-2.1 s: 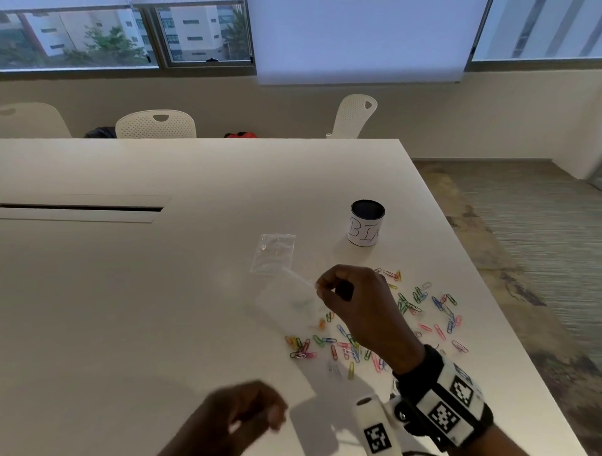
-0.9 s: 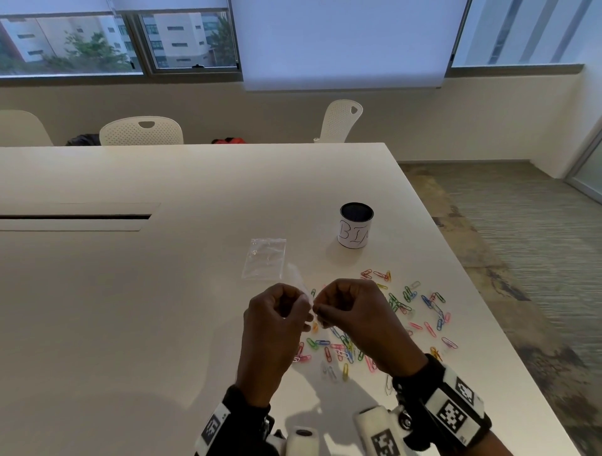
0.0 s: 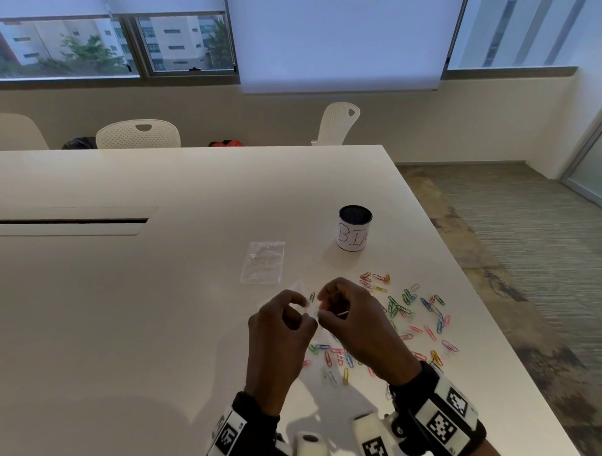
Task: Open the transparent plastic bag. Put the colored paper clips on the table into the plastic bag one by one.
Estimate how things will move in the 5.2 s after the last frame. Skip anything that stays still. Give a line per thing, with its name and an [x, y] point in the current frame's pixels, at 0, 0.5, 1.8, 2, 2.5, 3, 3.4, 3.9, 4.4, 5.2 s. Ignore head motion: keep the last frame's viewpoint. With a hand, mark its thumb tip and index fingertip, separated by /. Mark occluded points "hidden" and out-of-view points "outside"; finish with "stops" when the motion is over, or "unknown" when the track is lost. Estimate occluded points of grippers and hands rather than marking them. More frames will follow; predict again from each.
transparent plastic bag: [309, 303] [314, 310] [307, 298] [306, 299] [276, 308] [264, 314] [267, 313] [272, 310] [275, 312] [277, 317]
bunch of green and orange paper clips: hidden hidden hidden hidden [307, 316] [307, 316] [302, 318] [317, 325] [324, 315] [289, 304]
left hand: [313, 313]/[311, 307] [303, 304]/[297, 312] [334, 348]/[303, 260] [327, 328]/[308, 265] [291, 331]/[276, 289] [276, 338]/[261, 296] [282, 336]/[266, 294] [286, 334]/[270, 293] [287, 333]/[272, 292] [295, 332]/[277, 291]
right hand: [315, 310]/[317, 302] [324, 301]/[330, 303] [319, 295]/[326, 290] [318, 295]/[324, 291] [335, 305]/[331, 283] [321, 298]/[309, 297] [305, 311]/[285, 315] [317, 338]/[301, 322] [322, 318]/[320, 318] [285, 302]/[281, 297]

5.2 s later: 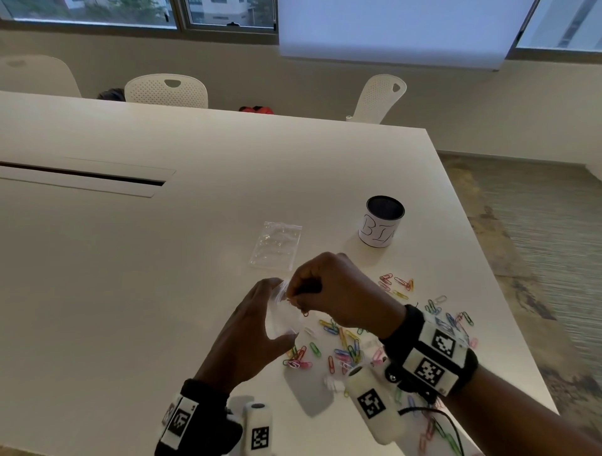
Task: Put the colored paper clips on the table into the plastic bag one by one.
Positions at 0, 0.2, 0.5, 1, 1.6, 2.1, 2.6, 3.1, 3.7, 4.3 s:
transparent plastic bag: [281, 314] [279, 315] [280, 309] [269, 310] [255, 310] [271, 307] [279, 306] [289, 305] stops
bunch of red, yellow and green paper clips: [296, 358] [296, 358] [296, 358] [296, 358] [292, 352] [295, 331] [299, 309] [303, 283] hidden hidden
left hand: [299, 334]/[286, 285] [296, 334]/[285, 290] [290, 335]/[279, 292] [278, 332]/[268, 292] [267, 334]/[255, 294] [279, 330]/[271, 293] [289, 328]/[281, 290] [302, 326]/[292, 287] [297, 327]/[289, 289] [298, 323]/[294, 287]
right hand: [291, 302]/[288, 296] [287, 298]/[281, 291] [293, 288]/[288, 280] [301, 289]/[298, 282] [292, 365]/[280, 351] [319, 355]/[302, 345] [331, 328]/[327, 326] [308, 289]/[307, 278] [362, 273]/[359, 268] [405, 278]/[390, 271]

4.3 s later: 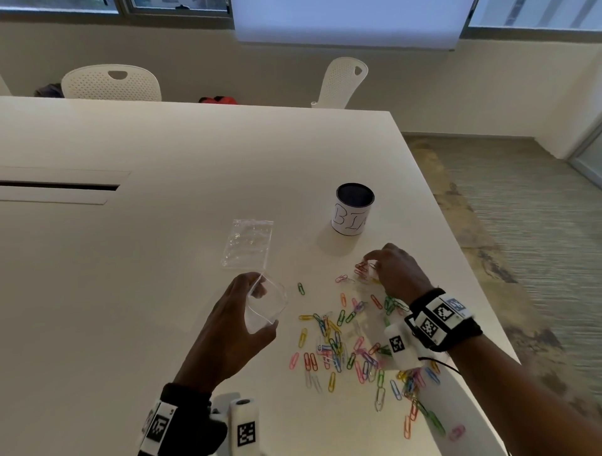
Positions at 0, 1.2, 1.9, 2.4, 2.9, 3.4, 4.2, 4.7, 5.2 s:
bunch of red and orange paper clips: [366, 272] [357, 292] [340, 285] [320, 277] [271, 311] hidden hidden hidden hidden
right hand: [380, 265]/[365, 259] [353, 307]/[346, 287] [366, 287]/[360, 287] [330, 280]/[326, 274] [272, 300]/[264, 292] [308, 268]/[300, 266] [324, 326]/[309, 323] [326, 351]/[311, 326] [319, 336]/[315, 330]

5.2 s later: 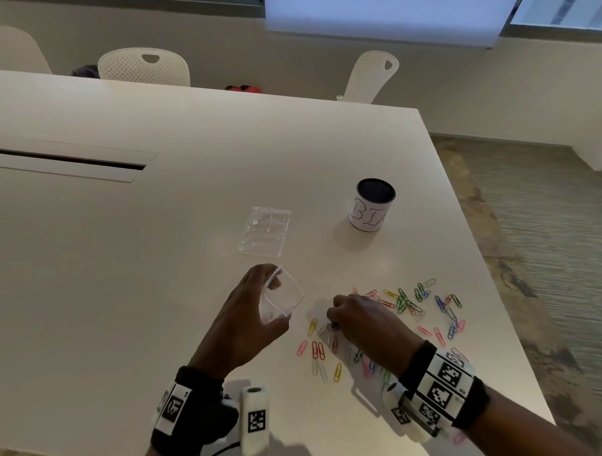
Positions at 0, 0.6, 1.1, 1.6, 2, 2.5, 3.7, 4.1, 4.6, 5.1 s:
transparent plastic bag: [281, 294] [284, 297] [281, 298] [278, 296] [278, 296] [278, 296] [304, 303] [310, 303] [309, 303] [303, 307]
bunch of blue and yellow paper clips: [333, 325] [333, 282] [289, 290] hidden hidden hidden hidden hidden hidden hidden
bunch of red and pink paper clips: [314, 350] [314, 350] [314, 350] [314, 350] [313, 352] [335, 336] hidden [361, 307] [336, 289] hidden
left hand: [291, 317]/[281, 276] [291, 319]/[283, 277] [294, 318]/[283, 276] [288, 317]/[280, 278] [287, 320]/[278, 281] [283, 319]/[279, 278] [308, 326]/[306, 285] [312, 325]/[311, 284] stops
right hand: [329, 326]/[325, 321] [340, 289]/[341, 284] [295, 284]/[289, 277] [325, 288]/[321, 281] [305, 384]/[290, 341] [332, 363]/[319, 321] [351, 342]/[342, 328] [367, 313]/[363, 307] [340, 290]/[336, 280] [319, 288]/[311, 282]

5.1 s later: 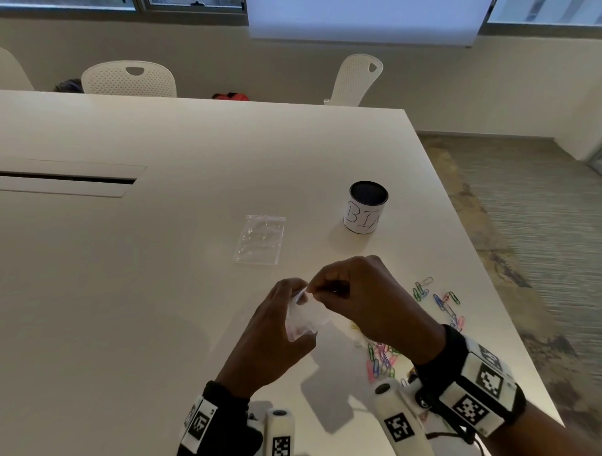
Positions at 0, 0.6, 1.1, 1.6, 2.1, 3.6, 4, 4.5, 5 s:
bunch of green and blue paper clips: [426, 291] [426, 291] [419, 293] [404, 303] [393, 307] [326, 301] [314, 321] stops
right hand: [319, 295]/[310, 289] [435, 278]/[429, 270] [434, 292]/[421, 283] [395, 327]/[398, 281] [383, 313]/[379, 305] [322, 303]/[316, 293] [348, 282]/[341, 275] [367, 297]/[357, 282] [357, 326]/[353, 307]

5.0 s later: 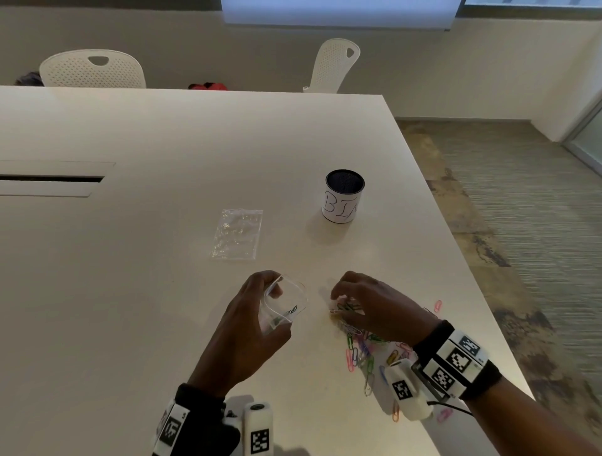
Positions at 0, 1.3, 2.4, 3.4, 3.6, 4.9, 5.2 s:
transparent plastic bag: [283, 303] [283, 304] [276, 307] [284, 305] [286, 305] [295, 306] [293, 305]
bunch of mixed colored paper clips: [344, 307] [350, 307] [284, 290] hidden hidden hidden hidden
bunch of mixed colored paper clips: hidden hidden hidden [353, 327] [359, 321] [362, 318] [358, 302]
left hand: [287, 324]/[283, 284] [285, 323]/[283, 285] [288, 323]/[280, 284] [288, 325]/[284, 285] [288, 325]/[283, 285] [297, 326]/[295, 287] [295, 325]/[293, 285]
right hand: [335, 317]/[331, 298] [354, 313]/[350, 317] [292, 291]/[282, 282] [341, 342]/[334, 319] [345, 331]/[339, 320] [359, 325]/[355, 322] [356, 306]/[353, 297]

